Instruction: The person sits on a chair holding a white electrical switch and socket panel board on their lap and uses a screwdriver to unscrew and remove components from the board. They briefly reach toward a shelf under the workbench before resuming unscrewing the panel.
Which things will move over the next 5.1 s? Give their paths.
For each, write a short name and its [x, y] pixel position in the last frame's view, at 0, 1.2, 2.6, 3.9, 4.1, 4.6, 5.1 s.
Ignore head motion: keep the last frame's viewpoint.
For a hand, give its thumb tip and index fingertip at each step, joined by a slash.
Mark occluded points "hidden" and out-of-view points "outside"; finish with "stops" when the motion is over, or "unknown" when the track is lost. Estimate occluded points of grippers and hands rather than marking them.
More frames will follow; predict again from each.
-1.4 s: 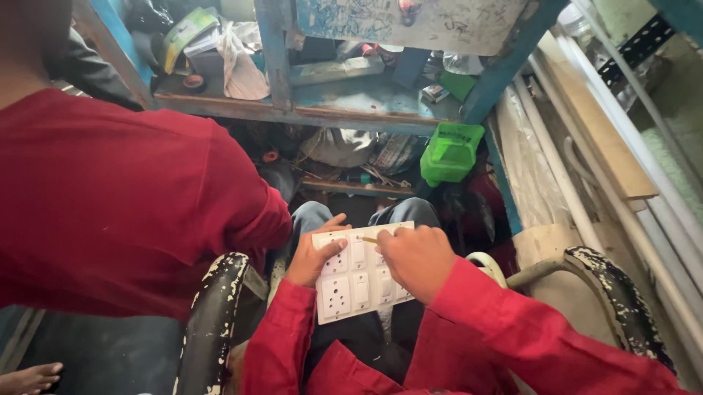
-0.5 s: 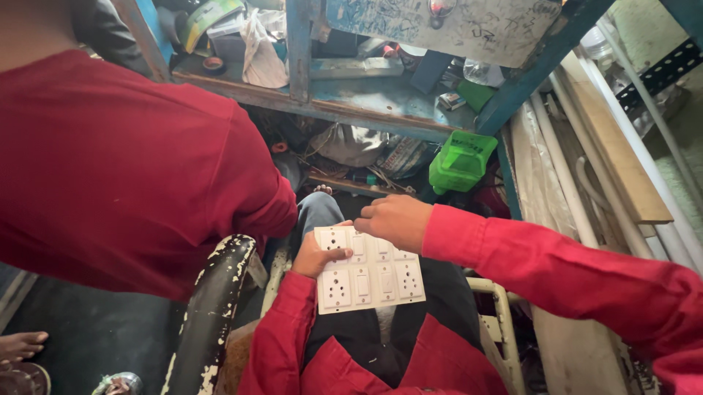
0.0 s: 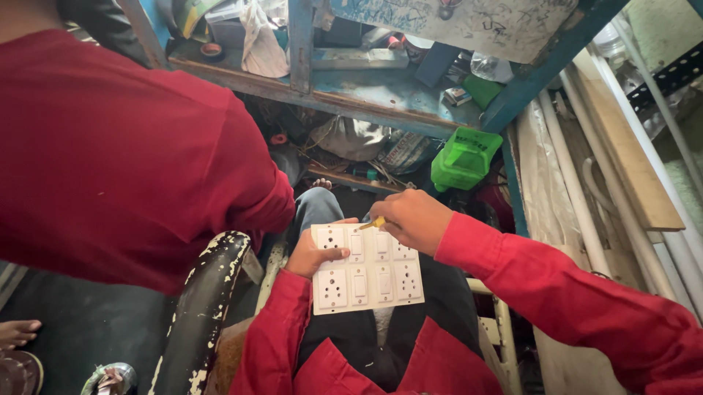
white switch and socket panel: [367, 267] [366, 267] [366, 273] [365, 289] [369, 290] [362, 284] [364, 282]
yellow screwdriver: [377, 223] [362, 228] [370, 229] [379, 247] [398, 253] [376, 243] [387, 240]
left hand: [347, 255]/[354, 223] [347, 255]/[354, 225] [348, 258]/[355, 231] [354, 276]/[357, 244] [359, 277]/[366, 244] [352, 270]/[354, 240] [351, 268]/[354, 238]
right hand: [382, 227]/[375, 218] [383, 228]/[369, 220] [386, 229]/[389, 221] [402, 260]/[398, 245] [402, 251]/[403, 242] [401, 257]/[399, 245] [391, 244]/[391, 232]

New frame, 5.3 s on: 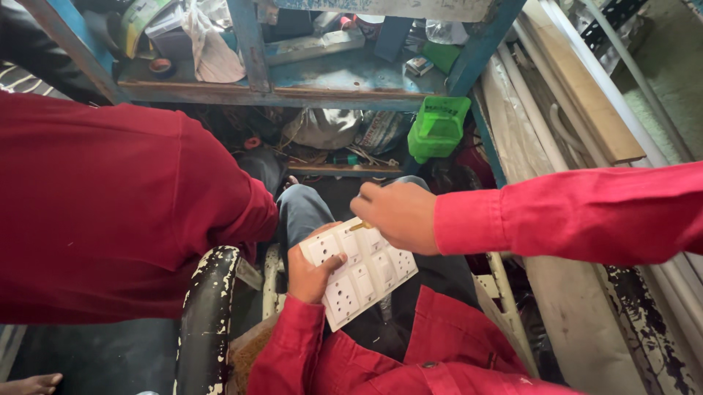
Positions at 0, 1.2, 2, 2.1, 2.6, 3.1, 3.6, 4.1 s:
yellow screwdriver: [365, 225] [368, 230] [369, 234] [373, 227] [370, 224] [380, 230] [370, 228] [361, 226]
right hand: [382, 230]/[369, 215] [382, 236]/[374, 222] [406, 255]/[375, 224] [404, 246]/[379, 219] [397, 232]/[382, 216] [388, 240]/[387, 232] [388, 234]/[384, 221] [374, 236]/[373, 229]

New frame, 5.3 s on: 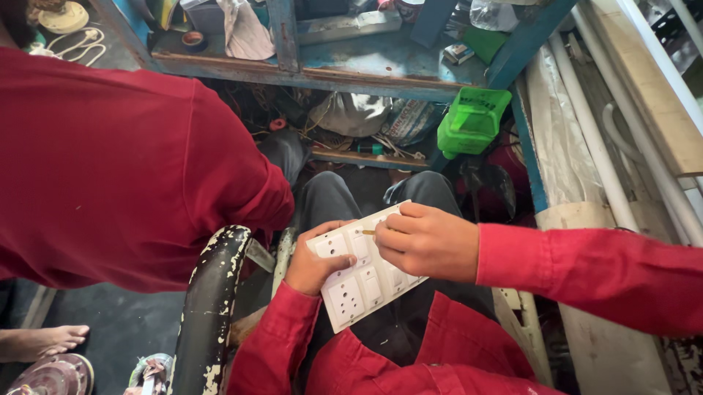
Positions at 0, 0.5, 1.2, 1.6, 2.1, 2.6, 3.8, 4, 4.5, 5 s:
white switch and socket panel: [368, 266] [365, 267] [367, 269] [362, 277] [362, 279] [365, 283] [388, 231] [400, 223] [393, 217] [390, 216]
yellow screwdriver: [373, 233] [372, 237] [369, 240] [372, 253] [377, 262] [386, 268] [448, 205] [470, 188] [441, 231] [418, 226]
left hand: [352, 263]/[355, 227] [349, 264]/[352, 231] [354, 266]/[350, 234] [355, 282]/[350, 247] [353, 289]/[350, 255] [357, 294]/[354, 258] [340, 194]/[364, 187] [358, 210]/[377, 202] [369, 225]/[376, 204] [366, 221]/[377, 201]
right hand: [401, 251]/[386, 240] [399, 257]/[382, 245] [399, 265]/[379, 242] [410, 273]/[384, 246] [411, 278]/[390, 250] [388, 265]/[394, 270] [441, 208]/[449, 199] [459, 193]/[472, 183] [438, 237]/[440, 216] [428, 239]/[417, 225]

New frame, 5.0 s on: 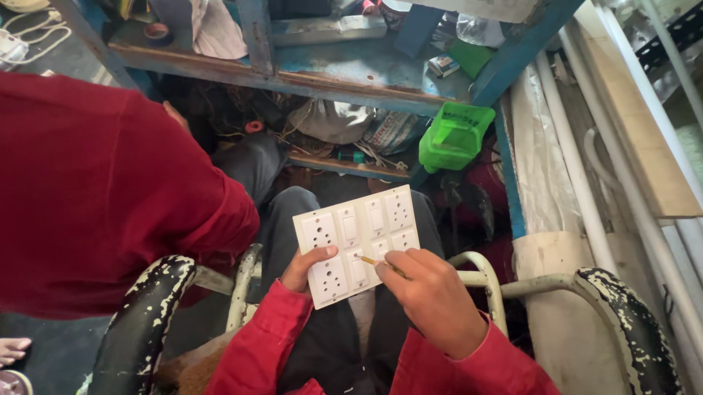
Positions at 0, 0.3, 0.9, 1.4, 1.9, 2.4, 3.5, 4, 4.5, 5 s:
white switch and socket panel: [359, 245] [356, 245] [352, 247] [354, 248] [351, 247] [356, 253] [354, 239] [351, 225] stops
yellow screwdriver: [384, 266] [371, 266] [371, 270] [377, 274] [370, 273] [379, 278] [369, 254] [349, 237] [356, 237] [363, 238]
left hand: [331, 250]/[347, 226] [331, 249]/[345, 223] [327, 247]/[344, 224] [328, 248]/[345, 225] [323, 245]/[342, 225] [329, 252]/[348, 232] [321, 229]/[346, 220] [303, 195]/[338, 194] stops
right hand: [394, 281]/[383, 264] [373, 278]/[376, 271] [376, 283]/[374, 260] [372, 285]/[380, 274] [366, 283]/[372, 268] [379, 288]/[393, 287] [362, 264]/[373, 248] [353, 241]/[367, 234] [362, 251]/[346, 244] [376, 245]/[363, 229]

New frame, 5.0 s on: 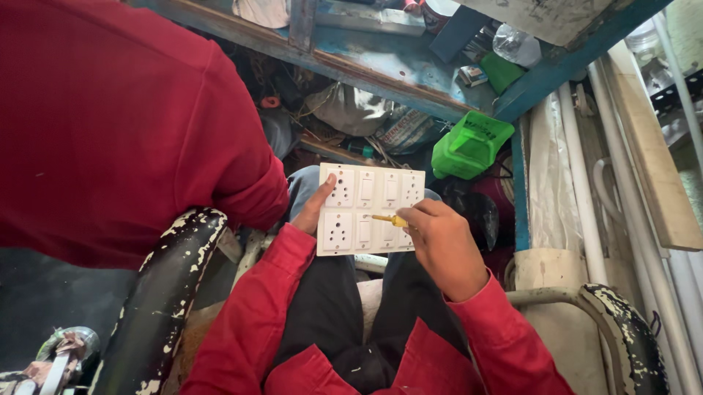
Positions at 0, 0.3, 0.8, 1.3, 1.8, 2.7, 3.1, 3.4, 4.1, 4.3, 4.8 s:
white switch and socket panel: [370, 210] [371, 210] [371, 210] [371, 209] [369, 211] [368, 208] [370, 211] [371, 212] [383, 246] [379, 237] [379, 236]
yellow screwdriver: [398, 221] [396, 221] [389, 225] [380, 222] [370, 220] [388, 221] [392, 223] [384, 223] [408, 256] [402, 252] [405, 246]
left hand: [331, 175]/[361, 179] [333, 175]/[361, 180] [336, 178]/[363, 183] [337, 178]/[367, 183] [335, 180]/[365, 181] [336, 180]/[365, 183] [340, 185]/[359, 182] [341, 188]/[361, 188] [354, 213]/[373, 210] [347, 199]/[375, 205] [344, 200]/[373, 204]
right hand: [409, 229]/[399, 212] [412, 227]/[399, 211] [387, 240]/[396, 226] [381, 228]/[391, 224] [386, 240]/[379, 221] [383, 235]/[397, 217] [386, 231]/[400, 221] [388, 233]/[391, 229] [408, 263]/[416, 256] [393, 267]/[400, 247] [408, 256]/[407, 241]

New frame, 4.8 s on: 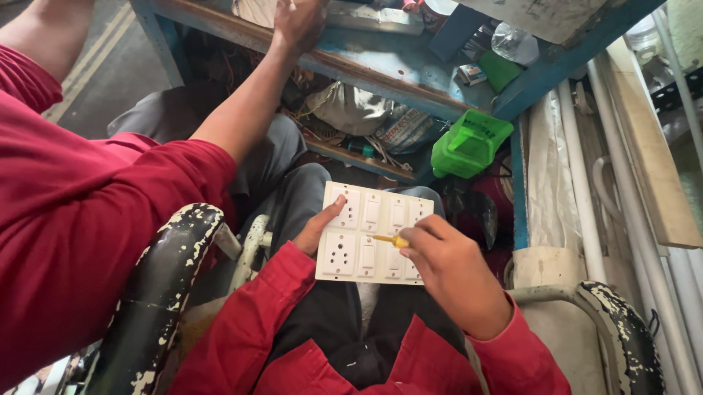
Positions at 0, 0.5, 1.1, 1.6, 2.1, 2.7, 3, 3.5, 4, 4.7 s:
right hand: [403, 252]/[401, 237] [409, 251]/[413, 243] [410, 250]/[413, 244] [412, 250]/[416, 242] [411, 251]/[414, 245] [407, 252]/[413, 246] [399, 263]/[396, 246] [403, 255]/[403, 244] stops

